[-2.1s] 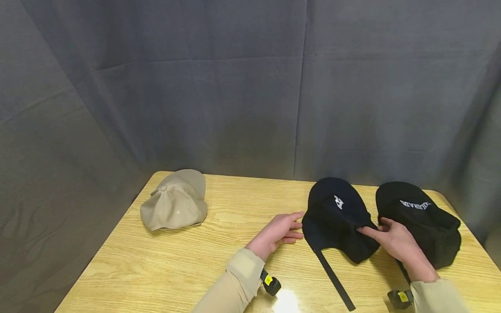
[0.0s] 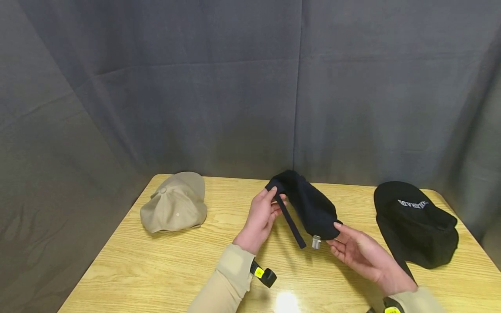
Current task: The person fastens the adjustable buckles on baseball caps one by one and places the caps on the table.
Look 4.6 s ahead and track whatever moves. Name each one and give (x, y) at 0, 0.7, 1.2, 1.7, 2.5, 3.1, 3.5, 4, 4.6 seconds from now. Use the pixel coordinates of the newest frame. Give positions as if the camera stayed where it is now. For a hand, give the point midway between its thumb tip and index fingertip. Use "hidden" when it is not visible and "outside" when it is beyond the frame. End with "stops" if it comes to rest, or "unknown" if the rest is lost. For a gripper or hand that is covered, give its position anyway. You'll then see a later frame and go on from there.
navy baseball cap with white logo: (306, 201) (300, 187) (295, 184) (293, 181) (290, 180) (288, 180) (288, 185) (286, 189) (283, 188)
left hand: (278, 188) (267, 183) (260, 184) (265, 186) (266, 187) (267, 189) (274, 191) (275, 190) (276, 196)
right hand: (329, 222) (325, 206) (325, 201) (318, 205) (315, 209) (313, 214) (316, 215) (316, 217) (313, 212)

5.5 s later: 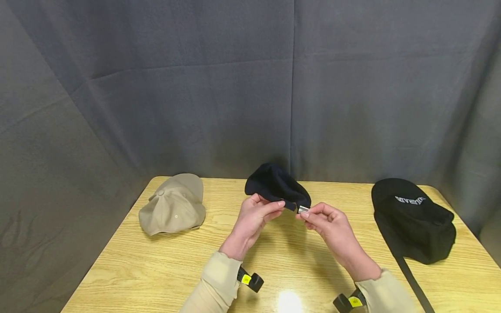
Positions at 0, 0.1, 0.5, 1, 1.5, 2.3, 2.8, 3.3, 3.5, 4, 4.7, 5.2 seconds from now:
left hand: (279, 200) (280, 200) (282, 200) (283, 201) (285, 205) (287, 207) (291, 207) (290, 207) (290, 207) (290, 206) (291, 210) (291, 210)

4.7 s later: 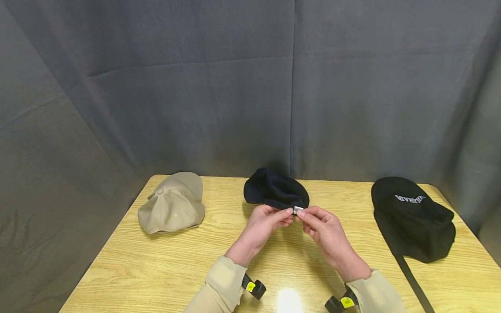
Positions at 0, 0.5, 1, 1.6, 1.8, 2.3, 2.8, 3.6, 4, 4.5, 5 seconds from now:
left hand: (291, 209) (290, 209) (291, 210) (290, 209) (290, 209) (290, 209) (280, 199) (268, 190) (264, 191) stops
right hand: (297, 210) (300, 211) (300, 210) (299, 209) (301, 208) (298, 210) (299, 211) (303, 211) (306, 210) stops

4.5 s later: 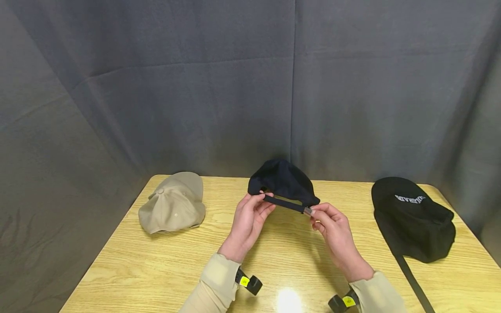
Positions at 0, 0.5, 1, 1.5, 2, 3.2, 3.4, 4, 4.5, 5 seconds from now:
right hand: (308, 207) (309, 208) (312, 210) (311, 208) (312, 208) (315, 209) (315, 210) (313, 209) (295, 211) (289, 208)

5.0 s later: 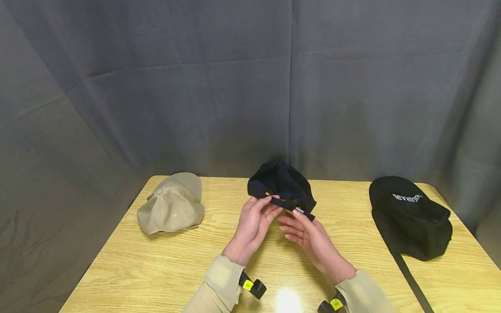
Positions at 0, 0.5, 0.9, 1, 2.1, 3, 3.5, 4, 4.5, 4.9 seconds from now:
navy baseball cap with white logo: (280, 183) (280, 184) (280, 183) (280, 183) (281, 184) (281, 185) (279, 189) (279, 191) (267, 195) (252, 186)
left hand: (270, 194) (270, 195) (269, 195) (269, 195) (259, 189) (257, 189) (254, 187) (255, 186) (246, 185) (233, 177)
right hand: (288, 208) (294, 205) (297, 203) (298, 203) (299, 205) (301, 206) (302, 204) (307, 198) (291, 205) (276, 194)

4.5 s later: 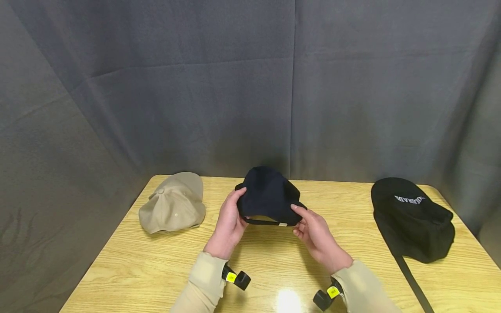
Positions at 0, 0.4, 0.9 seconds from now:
navy baseball cap with white logo: (268, 196) (254, 187) (240, 183)
left hand: (247, 185) (234, 177) (217, 176)
right hand: (293, 205) (278, 194) (266, 194)

